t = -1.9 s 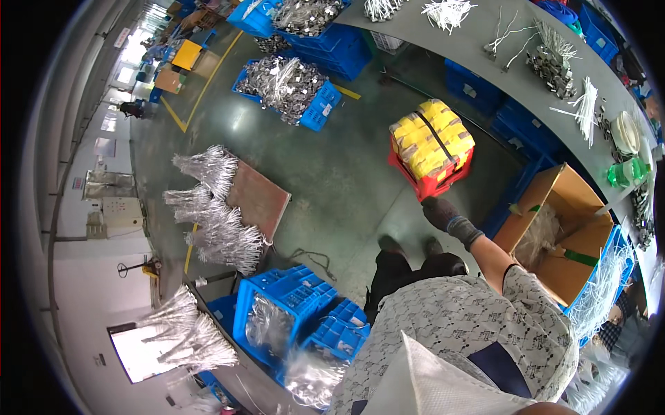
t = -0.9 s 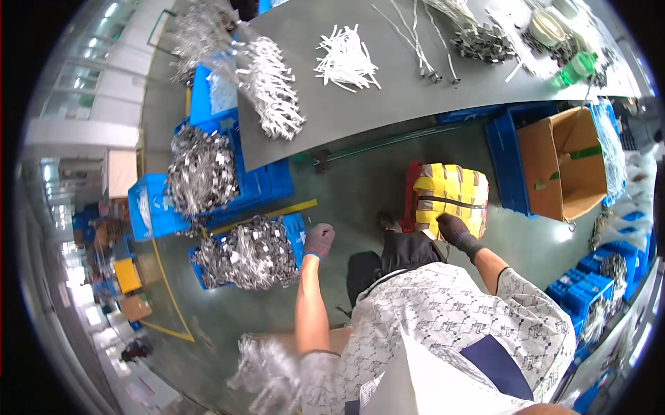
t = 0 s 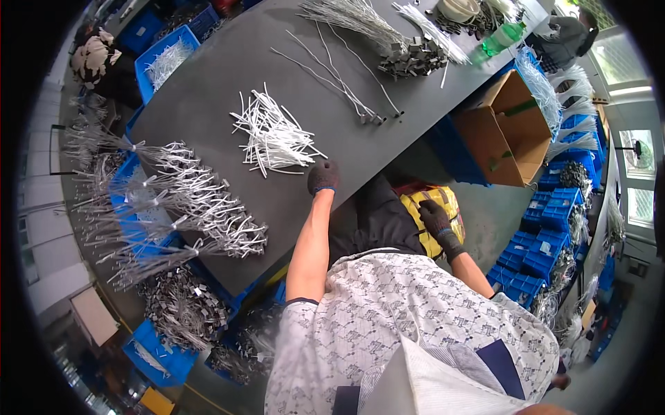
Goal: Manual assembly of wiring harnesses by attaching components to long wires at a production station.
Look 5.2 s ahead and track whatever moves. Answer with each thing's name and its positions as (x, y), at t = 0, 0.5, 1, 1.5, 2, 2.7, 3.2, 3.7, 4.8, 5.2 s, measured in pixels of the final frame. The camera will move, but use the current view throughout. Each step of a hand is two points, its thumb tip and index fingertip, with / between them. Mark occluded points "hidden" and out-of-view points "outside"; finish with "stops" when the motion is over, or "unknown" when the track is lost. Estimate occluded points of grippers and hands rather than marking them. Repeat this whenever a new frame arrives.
red stool with yellow cushion: (428, 216) (428, 91) stops
long wire with metal end piece: hidden hidden hidden hidden (444, 129) (439, 126) (440, 81) (401, 83) (396, 74) (396, 74)
long wire with metal end piece: hidden hidden hidden hidden hidden hidden hidden hidden (421, 89) (438, 140)
short white sleeve tube: hidden hidden hidden (310, 151) (345, 120) (351, 92) (423, 101) (397, 112) (375, 112) (375, 112)
left hand: (330, 163)/(327, 168) (313, 172)/(310, 177) (326, 151)/(319, 152) (318, 162)/(319, 165) (371, 123)/(369, 122) (382, 95)/(384, 96) (440, 105)/(437, 109) (420, 120)/(416, 127) (297, 155)/(298, 158) (355, 124)/(355, 124)
right hand: (422, 207)/(421, 204) (395, 120)/(394, 115) (430, 81)/(430, 76) (445, 127)/(443, 123) (469, 161)/(464, 161) (461, 161)/(461, 161) (459, 139)/(454, 139) (423, 112)/(417, 111) (416, 105)/(414, 107) (477, 188)/(477, 188)

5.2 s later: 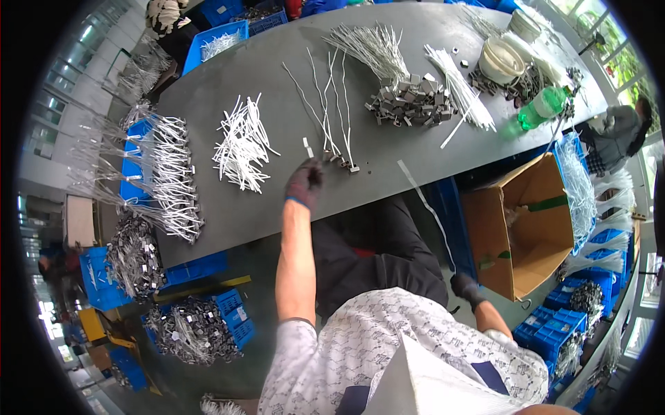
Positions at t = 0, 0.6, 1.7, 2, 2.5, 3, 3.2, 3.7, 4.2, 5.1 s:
long wire with metal end piece: (431, 213) (404, 175) (425, 174) (454, 200) (433, 174) (425, 175) (409, 168) (400, 173) (377, 107) (352, 108)
short white sleeve tube: (308, 148) (329, 101) hidden hidden hidden hidden hidden hidden hidden hidden
short white sleeve tube: hidden hidden hidden hidden hidden (267, 163) (313, 147) (309, 110) (394, 149) (396, 185)
left hand: (315, 159)/(316, 159) (347, 115)/(352, 117) (416, 165)/(414, 161) (300, 174)/(300, 178) (271, 159)/(268, 163) (279, 167)/(280, 170) (320, 157)/(320, 159) (342, 112)/(347, 114) (398, 139)/(398, 147) (396, 174)/(400, 180)
right hand: (456, 283)/(457, 283) (442, 245)/(442, 244) (446, 259)/(444, 251) (451, 252)/(449, 245) (445, 246)/(441, 247) (448, 241)/(445, 243) (445, 241)/(441, 242) (442, 243)/(442, 242) (419, 219)/(417, 218) (406, 197)/(409, 181)

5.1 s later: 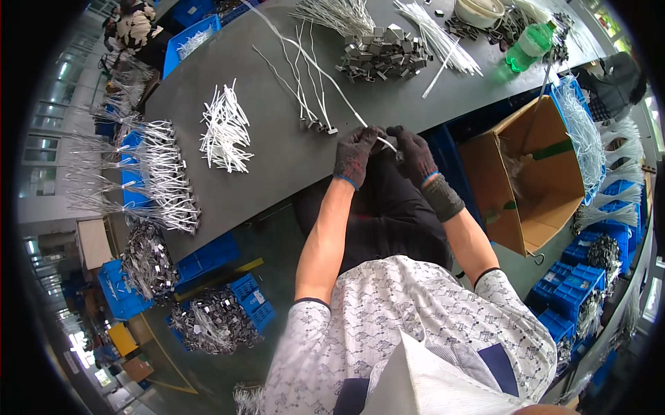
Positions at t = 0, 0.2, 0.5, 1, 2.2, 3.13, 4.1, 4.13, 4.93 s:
long wire with metal end piece: (320, 71) (328, 71) (309, 87) (312, 77) (312, 77) hidden hidden hidden hidden
long wire with metal end piece: hidden hidden hidden hidden (395, 137) (342, 72) (314, 78) stops
long wire with metal end piece: hidden hidden hidden hidden (406, 94) (406, 94) (405, 94) (407, 97) (384, 150)
short white sleeve tube: (382, 141) (359, 129) (337, 129) (337, 122) hidden hidden hidden hidden hidden
short white sleeve tube: hidden hidden hidden hidden (339, 114) (390, 134) (329, 133) (329, 133) hidden
left hand: (374, 127)/(381, 134) (373, 138)/(378, 139) (346, 134)/(352, 139) (253, 136)/(252, 142) (352, 119)/(358, 122) (385, 113)/(390, 121) (249, 123)/(247, 127) (250, 123)/(248, 126) (350, 112)/(351, 111)
right hand: (391, 150)/(392, 133) (372, 153)/(376, 125) (358, 139)/(363, 122) (380, 86)/(380, 80) (445, 215)/(443, 212) (416, 167)/(411, 166) (420, 120)/(424, 121) (422, 124)/(425, 125) (439, 204)/(438, 205)

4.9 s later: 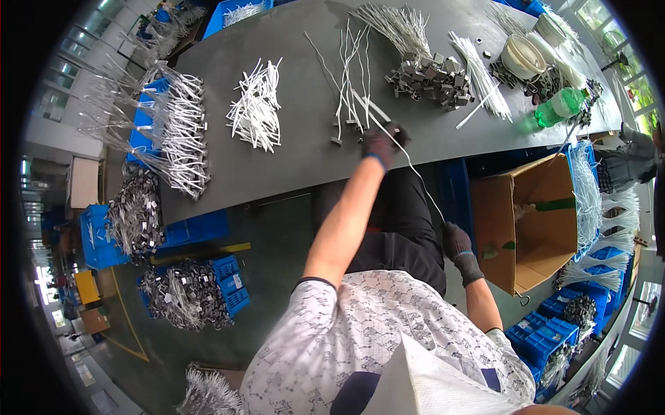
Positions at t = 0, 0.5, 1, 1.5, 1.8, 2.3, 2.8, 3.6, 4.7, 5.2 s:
long wire with metal end piece: (410, 166) (432, 177) (427, 116) (369, 80) (365, 80) (365, 80) (365, 80) (365, 80) hidden hidden
long wire with metal end piece: hidden hidden hidden hidden hidden hidden (460, 112) (444, 124) (408, 161) (399, 93)
short white sleeve tube: (378, 110) (382, 93) (434, 151) (368, 121) (367, 115) (367, 115) (367, 115) hidden hidden hidden
short white sleeve tube: hidden hidden hidden hidden hidden hidden hidden (438, 75) (340, 76) (414, 137)
left hand: (393, 122)/(393, 121) (397, 109)/(399, 114) (442, 164)/(437, 169) (372, 130)/(375, 139) (316, 110)/(314, 114) (275, 100)/(264, 87) (284, 116)/(286, 120) (450, 89)/(446, 90) (359, 92)/(361, 95) (414, 123)/(416, 129)
right hand: (447, 229)/(445, 230) (455, 251)/(455, 251) (441, 185)/(437, 183) (447, 123)/(459, 115) (444, 83)/(460, 81) (435, 79)/(455, 81) (456, 116)/(448, 114) (437, 141)/(433, 138) (455, 232)/(454, 230) (431, 193)/(425, 188)

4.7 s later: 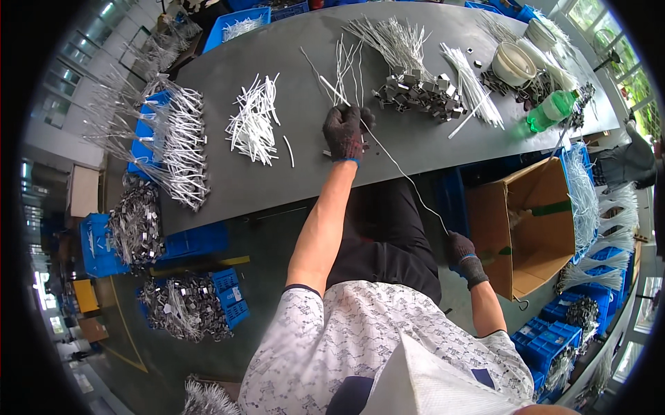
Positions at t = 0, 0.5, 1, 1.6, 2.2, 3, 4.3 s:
long wire with metal end piece: (400, 171) (389, 105) (391, 133) (393, 111) (371, 111) (358, 94) hidden
long wire with metal end piece: hidden hidden hidden hidden hidden (456, 112) (404, 164)
short white sleeve tube: (334, 90) (406, 148) (395, 142) (413, 165) (402, 168) (358, 132) hidden
short white sleeve tube: (289, 150) (289, 150) (289, 150) (289, 150) (289, 150) (287, 145) (340, 93)
left hand: (351, 105)/(353, 108) (404, 133)/(406, 139) (404, 138)/(406, 139) (420, 162)/(420, 163) (408, 178)/(404, 182) (287, 153)/(280, 156) (363, 102)/(366, 104)
right hand: (450, 240)/(448, 238) (423, 201)/(417, 197) (428, 217)/(423, 220) (415, 200)/(427, 171) (406, 190)/(414, 165) (454, 113)/(459, 114) (446, 241)/(446, 239)

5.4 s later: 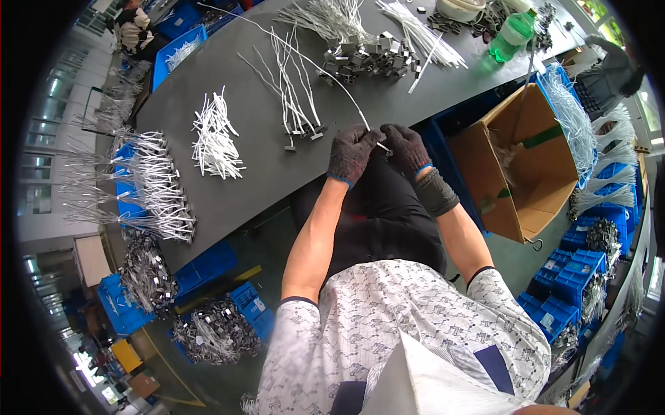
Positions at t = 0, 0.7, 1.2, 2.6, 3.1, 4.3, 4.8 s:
long wire with metal end piece: (324, 73) (307, 84) (307, 84) hidden hidden hidden hidden
long wire with metal end piece: hidden (414, 72) (419, 90) (373, 137) (385, 142) (288, 89) (298, 89)
long wire with metal end piece: hidden hidden hidden (397, 94) (397, 94) (397, 94) (414, 102)
short white sleeve tube: hidden hidden hidden (278, 92) (331, 96) (301, 119) hidden
left hand: (378, 134)/(375, 137) (275, 118)/(275, 125) (238, 137)/(234, 141) (303, 90)/(305, 89) (335, 89)/(339, 95) (298, 119)/(296, 128) (242, 136)/(240, 141)
right hand: (384, 141)/(385, 131) (399, 71)/(412, 57) (422, 98)/(424, 95) (434, 203)/(432, 199) (442, 211)/(440, 208) (398, 105)/(414, 97) (416, 147)/(413, 147)

